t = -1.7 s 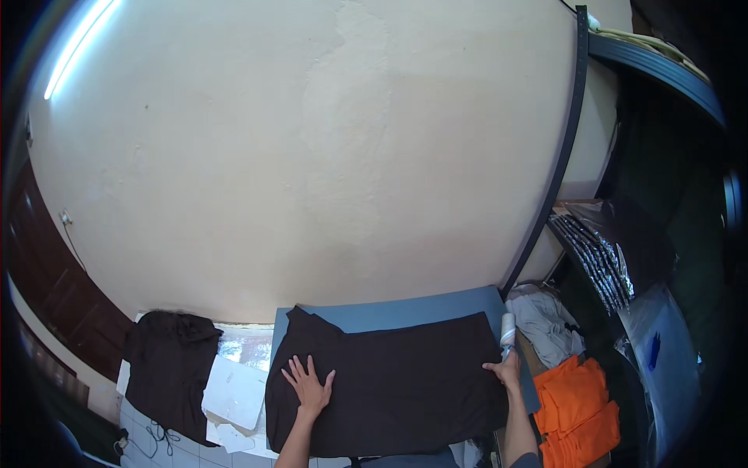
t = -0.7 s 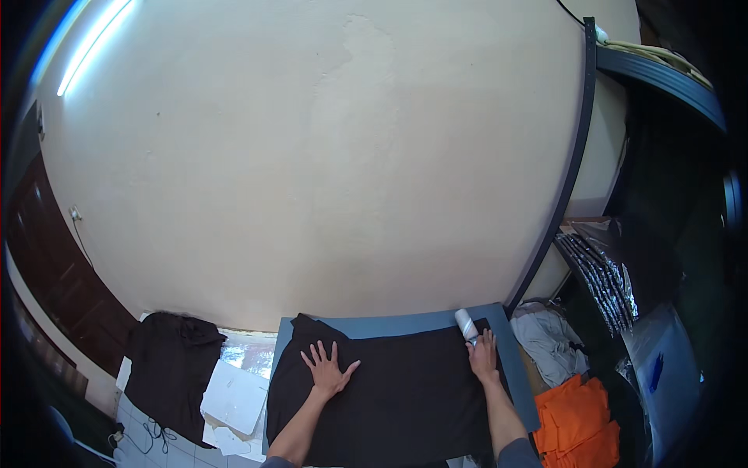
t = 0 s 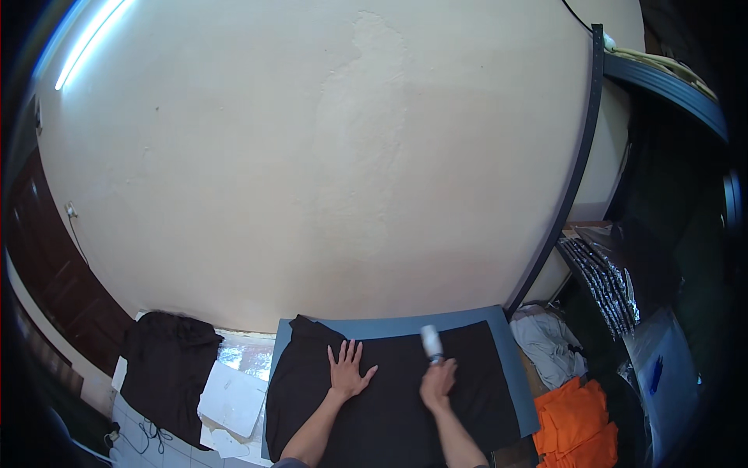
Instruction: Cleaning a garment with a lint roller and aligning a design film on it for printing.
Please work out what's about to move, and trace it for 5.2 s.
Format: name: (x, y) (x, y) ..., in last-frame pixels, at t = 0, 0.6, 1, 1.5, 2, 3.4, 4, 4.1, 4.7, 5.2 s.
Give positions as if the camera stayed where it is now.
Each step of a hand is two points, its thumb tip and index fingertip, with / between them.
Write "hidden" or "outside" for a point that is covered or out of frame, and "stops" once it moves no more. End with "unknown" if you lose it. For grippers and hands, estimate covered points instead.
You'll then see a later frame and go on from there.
white lint roller: (432, 344) (396, 379) (515, 353) (438, 409) (480, 404) (502, 411) (472, 360) (471, 358) (481, 334) (545, 407)
left hand: (376, 368)/(359, 343) (376, 367)/(360, 342) (376, 365)/(360, 342) (340, 390)/(317, 368) (339, 402)/(313, 379) (336, 422)/(313, 401) (334, 372)/(310, 348) (335, 369)/(310, 345) (340, 343)/(314, 325) (372, 465)/(363, 455)
right hand: (437, 365)/(441, 365) (413, 403)/(418, 397) (509, 375)/(515, 373) (445, 435)/(451, 431) (480, 434)/(487, 429) (504, 433)/(514, 420) (478, 378)/(486, 361) (479, 375)/(487, 360) (484, 353)/(488, 349) (514, 432)/(528, 427)

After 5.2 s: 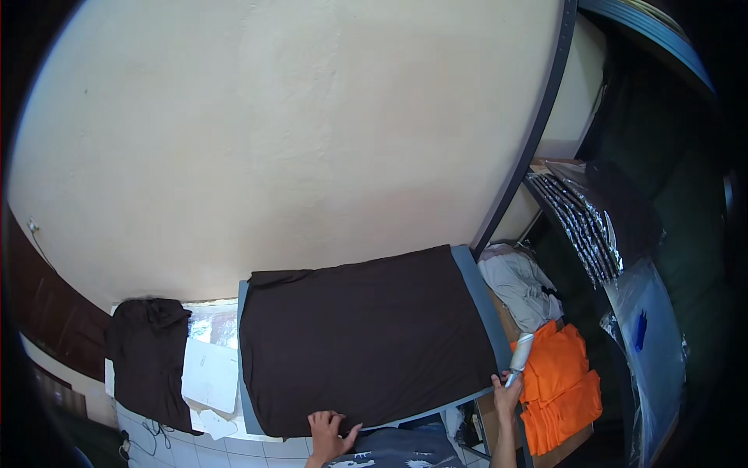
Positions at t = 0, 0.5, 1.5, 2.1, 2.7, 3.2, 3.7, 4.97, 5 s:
white lint roller: (521, 352) (528, 336) (414, 376) (496, 367) (402, 391) (501, 355) (447, 382) (410, 311) (378, 328)
left hand: (354, 426)/(343, 417) (340, 435)/(342, 423) (369, 400)/(350, 379) (374, 401)/(352, 378) (384, 406)/(351, 378) (365, 402)/(334, 379) (287, 397)/(257, 380) (245, 378)/(240, 379) (245, 377)/(240, 378)
right hand: (493, 379)/(507, 373) (499, 368)/(514, 363) (426, 401)/(428, 401) (494, 389)/(495, 389) (419, 410)/(424, 409) (494, 381)/(497, 383) (452, 407)/(463, 403) (436, 340)/(440, 333) (410, 351)/(411, 342)

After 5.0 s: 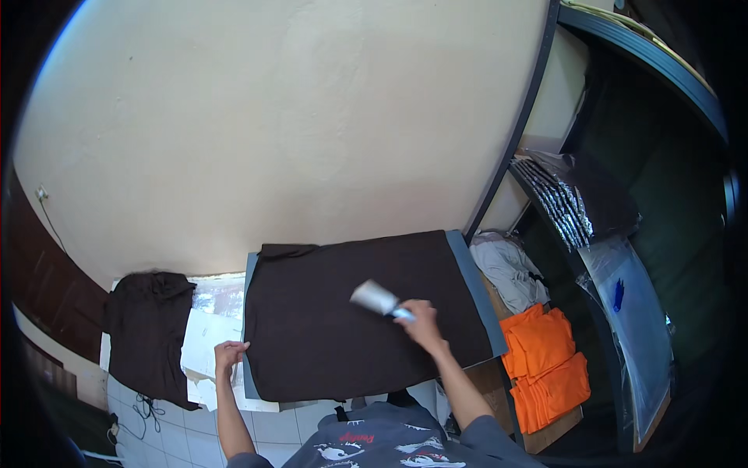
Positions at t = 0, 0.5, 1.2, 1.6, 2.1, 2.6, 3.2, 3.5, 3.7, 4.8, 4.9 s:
white lint roller: (378, 300) (265, 350) (273, 383) (357, 335) (488, 297) (443, 346) (405, 383) (508, 348) (478, 323) (349, 271) (357, 270)
left hand: (246, 347)/(241, 349) (246, 342)/(244, 345) (244, 342)/(244, 343) (279, 352)/(261, 338) (297, 363)/(264, 341) (310, 370)/(277, 345) (311, 372)/(277, 344) (314, 375)/(277, 347) (318, 371)/(283, 346) (331, 279)/(314, 262) (331, 276)/(313, 260)
right hand: (407, 322)/(408, 314) (290, 347)/(286, 340) (298, 373)/(290, 366) (373, 362)/(380, 354) (483, 326)/(488, 326) (451, 375)/(456, 370) (429, 404)/(425, 401) (508, 369)/(499, 376) (470, 353)/(471, 355) (364, 299)/(369, 299) (369, 296)/(374, 296)

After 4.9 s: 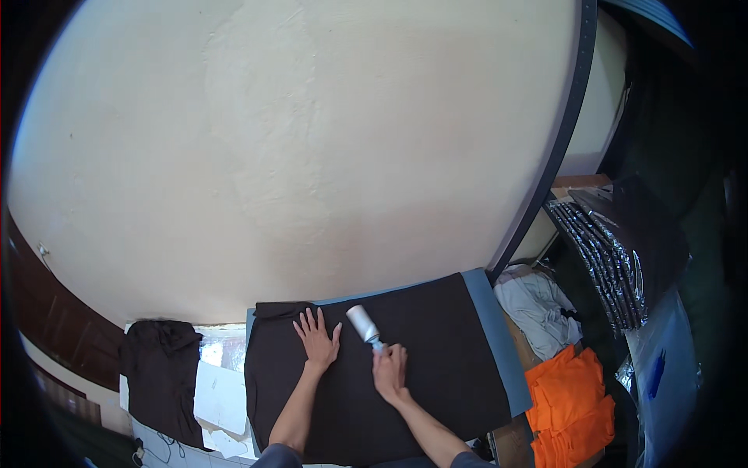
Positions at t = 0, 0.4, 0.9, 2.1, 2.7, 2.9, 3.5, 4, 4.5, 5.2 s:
white lint roller: (365, 325) (496, 288) (536, 346) (539, 356) stops
left hand: (338, 327)/(318, 310) (336, 328)/(315, 312) (327, 419)/(304, 403) (303, 346)/(278, 329) (307, 328)/(282, 312) (278, 339)/(261, 331) (238, 408)/(228, 422) (239, 413)/(227, 434) (232, 414)/(238, 416) (232, 418)/(239, 419)
right hand: (379, 350)/(385, 349) (495, 316)/(499, 318) (548, 365)/(553, 359) (437, 318)/(446, 297) (437, 304)/(444, 282) (451, 308)/(460, 288) (498, 392)/(503, 387) (472, 408)/(500, 393) (462, 403)/(494, 386) (458, 403)/(486, 386)

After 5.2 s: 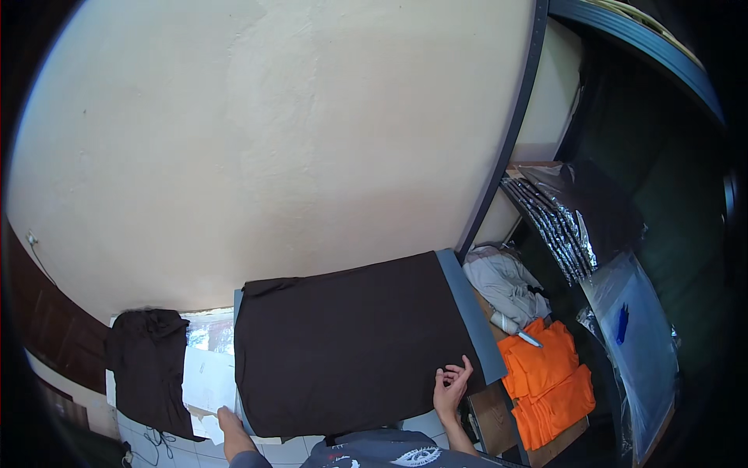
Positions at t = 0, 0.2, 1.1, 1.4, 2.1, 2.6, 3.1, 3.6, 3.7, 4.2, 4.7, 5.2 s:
glossy white folding template sheet: (209, 381) (215, 377) (205, 372) (204, 369) (121, 330) (291, 299) (365, 362) (365, 358) (368, 359) (395, 383) (384, 400) (375, 358)
left hand: (222, 407)/(228, 409) (228, 407)/(233, 408) (207, 394)/(213, 391) (203, 386)/(209, 378) (143, 344)/(138, 341) (292, 356)/(285, 314) (394, 388)/(392, 367) (380, 380)/(384, 368) (379, 383)/(385, 371) (381, 404)/(403, 386) (382, 400)/(387, 390) (390, 372)/(361, 331)
right hand: (439, 373)/(464, 355) (445, 374)/(468, 359) (443, 372)/(452, 362) (445, 372)/(451, 364) (445, 370)/(448, 364) (438, 371)/(441, 363) (436, 373)/(433, 366) (425, 380)/(423, 362) (420, 382)/(423, 359) (431, 375)/(432, 356) (418, 402)/(410, 386) (420, 378)/(406, 366)

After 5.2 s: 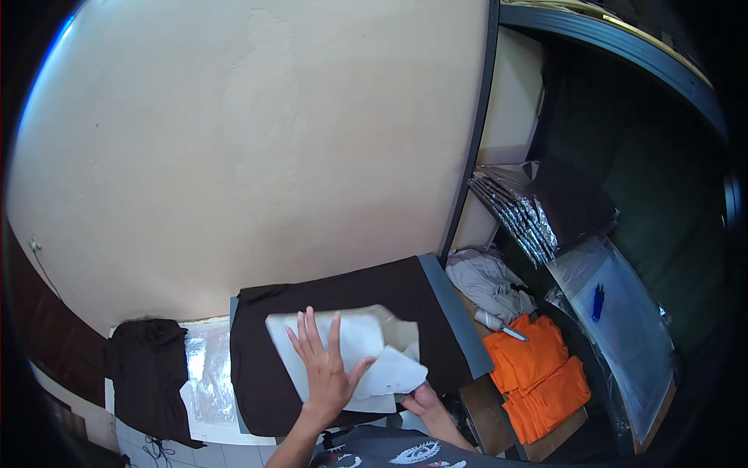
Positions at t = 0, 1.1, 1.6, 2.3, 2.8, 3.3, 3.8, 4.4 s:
glossy white folding template sheet: (356, 351) (365, 354) (351, 348) (352, 362) (341, 354) (344, 352) (350, 356) (338, 356)
left hand: (370, 362)/(339, 320) (344, 389)/(324, 356) (268, 380)/(268, 370) (268, 390)/(267, 392) (259, 375)/(257, 381) (240, 375)/(241, 380) (244, 389)/(245, 389) (264, 390)/(257, 393)
right hand: (404, 373)/(391, 363) (420, 365)/(398, 360) (449, 340)/(432, 334) (444, 342)/(444, 338) (436, 335)/(434, 341) (438, 334)/(440, 341) (440, 350)/(442, 343) (437, 351)/(439, 345)

